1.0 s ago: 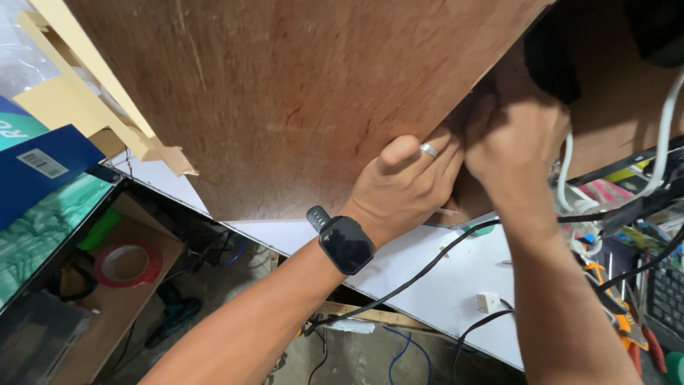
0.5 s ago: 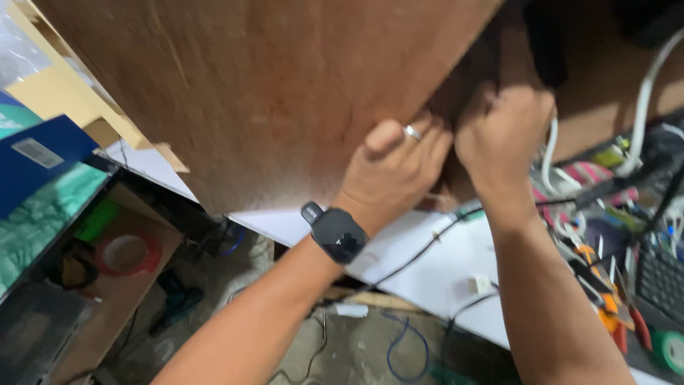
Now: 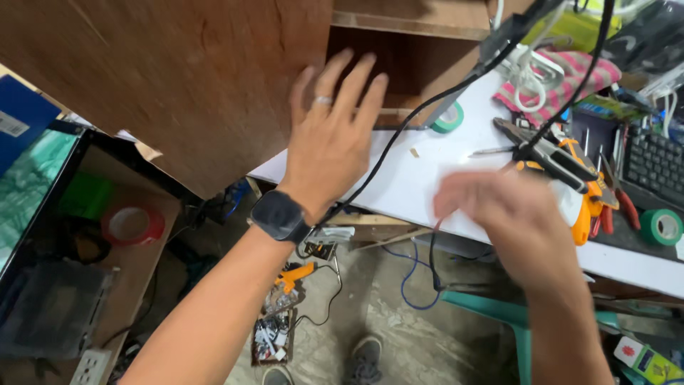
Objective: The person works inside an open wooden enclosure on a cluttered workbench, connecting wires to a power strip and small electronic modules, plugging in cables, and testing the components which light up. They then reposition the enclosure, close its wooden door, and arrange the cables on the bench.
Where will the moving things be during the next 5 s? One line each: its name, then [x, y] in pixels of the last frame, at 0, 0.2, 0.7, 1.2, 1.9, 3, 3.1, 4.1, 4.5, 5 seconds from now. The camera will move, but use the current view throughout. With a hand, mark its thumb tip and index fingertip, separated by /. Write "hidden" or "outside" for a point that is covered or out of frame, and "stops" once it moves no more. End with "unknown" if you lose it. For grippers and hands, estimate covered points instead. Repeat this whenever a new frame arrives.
wooden enclosure door: [192, 75] [170, 78] [164, 87] [160, 89] [126, 69] [139, 83] [127, 66] [121, 67] stops
black power cord with white plug: [433, 241] [433, 241] [463, 188] [434, 216] [387, 207] [384, 210] [385, 208] [395, 212] [436, 204] [436, 204]
left hand: [360, 118]/[375, 79] [343, 150]/[357, 116] [358, 179]/[367, 154] [357, 202]/[362, 169] [342, 202]/[328, 159] [339, 203]/[326, 158] [338, 203]/[326, 158] [371, 205]/[374, 169] [412, 194]/[422, 189] [403, 165]/[408, 157]
right hand: [461, 209]/[444, 195] [446, 328]/[422, 316] [457, 197]/[464, 179] [449, 271]/[451, 265] [423, 230]/[424, 228] [431, 233]/[431, 230] [428, 231]/[427, 228] [432, 236]/[431, 237] [446, 252]/[444, 251] [453, 189]/[455, 172]

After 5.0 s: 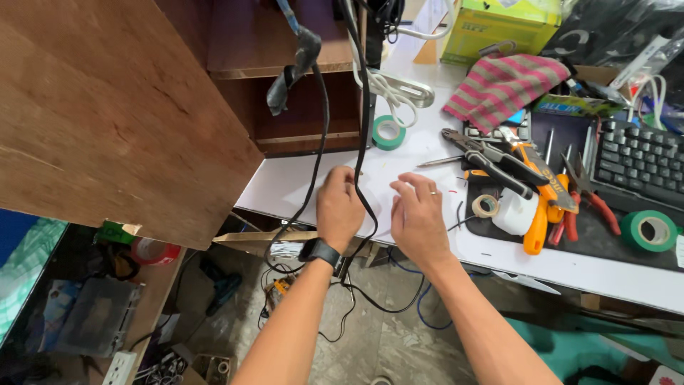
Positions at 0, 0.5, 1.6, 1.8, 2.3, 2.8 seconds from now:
left hand: [350, 182]/[354, 174] [365, 187]/[365, 180] [360, 202]/[352, 173] [361, 204]/[351, 178] [357, 204]/[350, 187] [355, 209]/[348, 194]
right hand: [397, 201]/[395, 185] [393, 204]/[395, 187] [372, 196]/[383, 167] [373, 196]/[388, 172] [366, 194]/[378, 180] [367, 195]/[381, 186]

